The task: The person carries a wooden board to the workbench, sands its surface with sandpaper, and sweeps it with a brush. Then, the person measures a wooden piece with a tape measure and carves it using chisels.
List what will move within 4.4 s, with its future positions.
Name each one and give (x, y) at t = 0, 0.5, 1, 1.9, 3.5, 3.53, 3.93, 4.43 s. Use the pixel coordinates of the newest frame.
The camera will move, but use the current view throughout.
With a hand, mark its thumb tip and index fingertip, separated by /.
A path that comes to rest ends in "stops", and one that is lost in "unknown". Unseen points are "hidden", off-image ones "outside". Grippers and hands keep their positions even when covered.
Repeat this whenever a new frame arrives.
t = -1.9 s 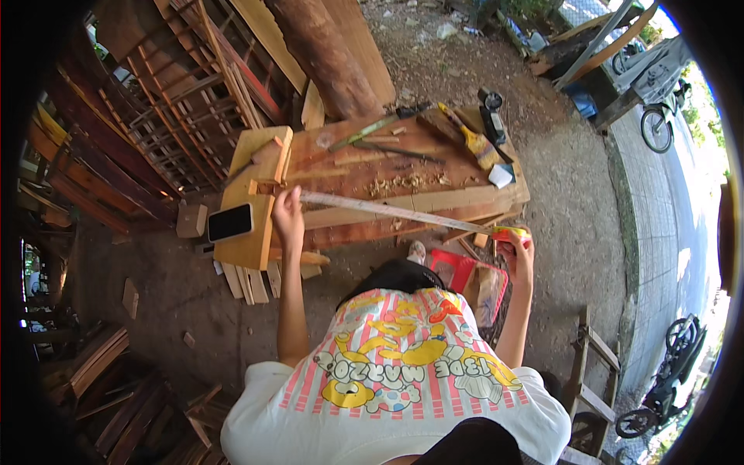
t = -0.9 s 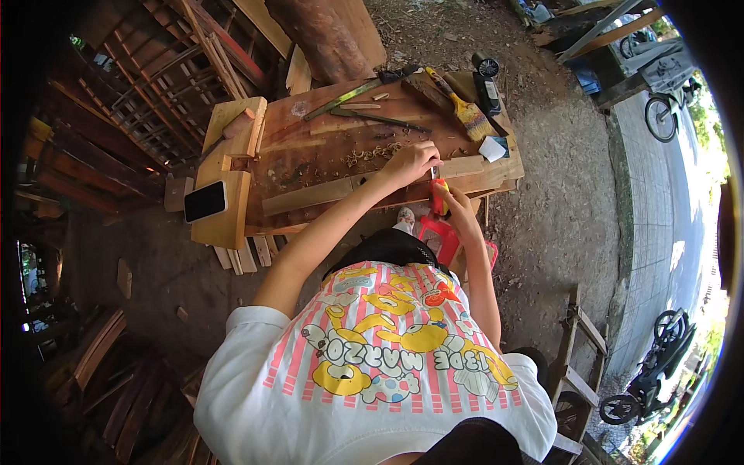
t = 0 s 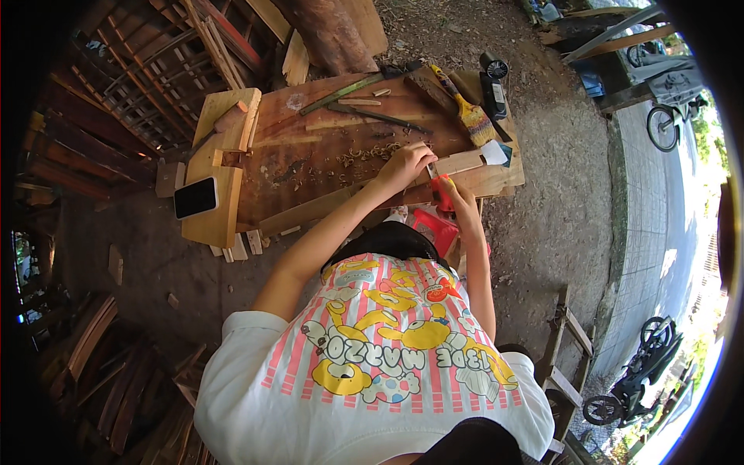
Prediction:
yellow and red tape measure: (444, 192) (443, 199) (399, 234) (501, 159) (435, 186) (426, 190) (399, 214) (520, 179)
left hand: (434, 160)/(431, 157) (423, 176)/(423, 172) (374, 235)/(378, 226) (259, 229)/(264, 228) (264, 209)/(267, 203) (272, 209)/(275, 202) (328, 207)/(332, 197) (341, 219)/(332, 203)
right hand: (446, 179)/(435, 189) (441, 200)/(435, 191) (395, 256)/(394, 221) (508, 149)/(508, 149) (438, 195)/(441, 164) (425, 203)/(428, 168) (389, 233)/(396, 194) (504, 176)/(529, 173)

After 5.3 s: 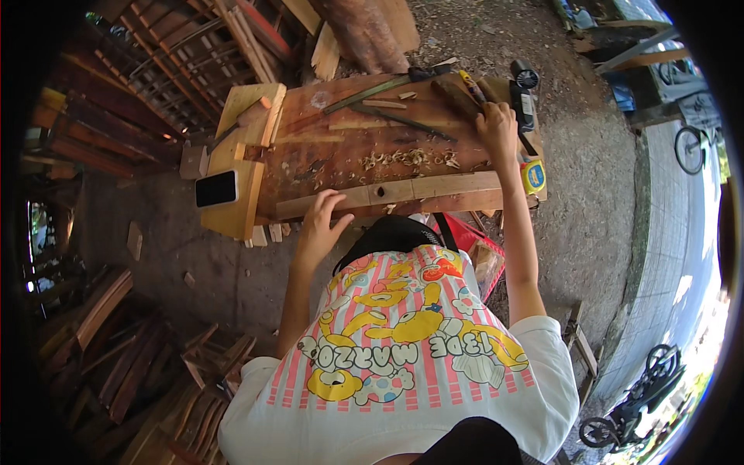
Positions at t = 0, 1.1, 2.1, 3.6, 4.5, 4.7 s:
yellow paintbrush: (482, 102) (449, 194) (434, 100) stops
wide chisel with wooden handle: (515, 128) (515, 128) (506, 121) (326, 196) (389, 205) (403, 212)
slim dark metal chisel: (405, 121) (405, 121) (405, 121) (392, 118) (512, 190) (518, 227)
left hand: (351, 217)/(342, 196) (303, 225)/(282, 203) (362, 193)/(355, 173) (333, 192)/(327, 181) (414, 223)/(417, 212) (424, 237)/(427, 227)
right hand: (482, 114)/(488, 107) (452, 198)/(450, 194) (489, 124)/(488, 119) (391, 124)/(382, 114) (500, 230)/(498, 222) (501, 262)/(501, 255)

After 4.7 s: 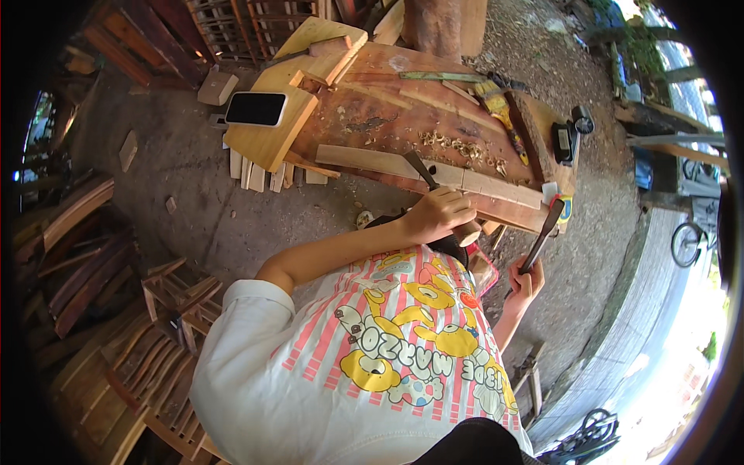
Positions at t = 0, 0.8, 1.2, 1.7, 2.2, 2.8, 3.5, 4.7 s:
wide chisel with wooden handle: (442, 198) (455, 190) (447, 185) (412, 174) (372, 166) (485, 192) (480, 193) (407, 169)
slim dark metal chisel: (536, 248) (532, 262) (499, 249) (490, 225) (437, 202) (550, 268) (538, 245) (466, 213)
left hand: (459, 228)/(468, 219) (489, 205)/(487, 193) (484, 198)/(477, 191) (453, 188)/(446, 179) (421, 177)/(413, 170) (522, 216)/(521, 204) (517, 221)/(520, 204) (460, 178)/(453, 174)
right hand: (520, 273)/(521, 267) (525, 270)/(514, 273) (498, 250)/(486, 262) (485, 237)/(476, 253) (447, 215)/(447, 229) (546, 283)/(526, 293) (538, 259)/(517, 273) (475, 227)/(465, 251)

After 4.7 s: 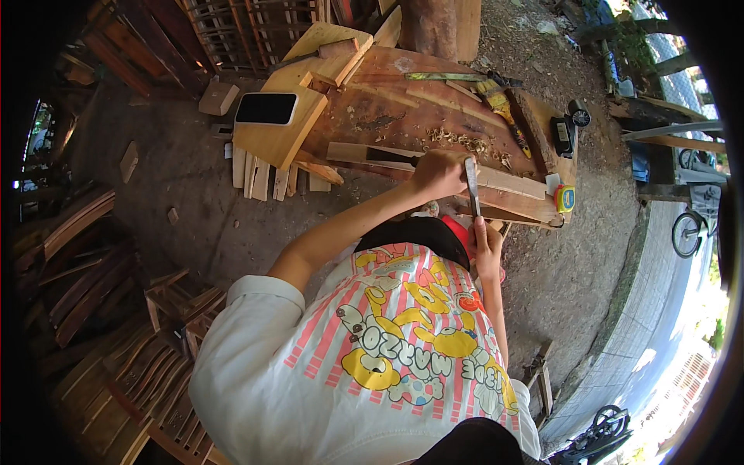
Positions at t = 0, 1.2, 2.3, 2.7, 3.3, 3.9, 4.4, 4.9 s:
wide chisel with wooden handle: (418, 163) (469, 190) (539, 205) (569, 223) (565, 215) (560, 213) (552, 209) (535, 201)
slim dark metal chisel: (475, 207) (526, 255) (560, 286) (585, 295) (600, 290) (594, 276) (577, 266) (583, 279)
left hand: (469, 172)/(462, 168) (513, 221)/(515, 204) (568, 236)/(573, 222) (594, 251)/(601, 240) (591, 241)/(599, 230) (586, 241)/(593, 232) (579, 238)/(585, 228) (568, 231)/(571, 220)
right hand: (487, 216)/(477, 242) (531, 258)/(510, 272) (564, 292)/(542, 301) (585, 301)/(563, 311) (608, 288)/(588, 293) (599, 271)/(581, 285) (585, 267)/(569, 283) (586, 275)/(566, 286)

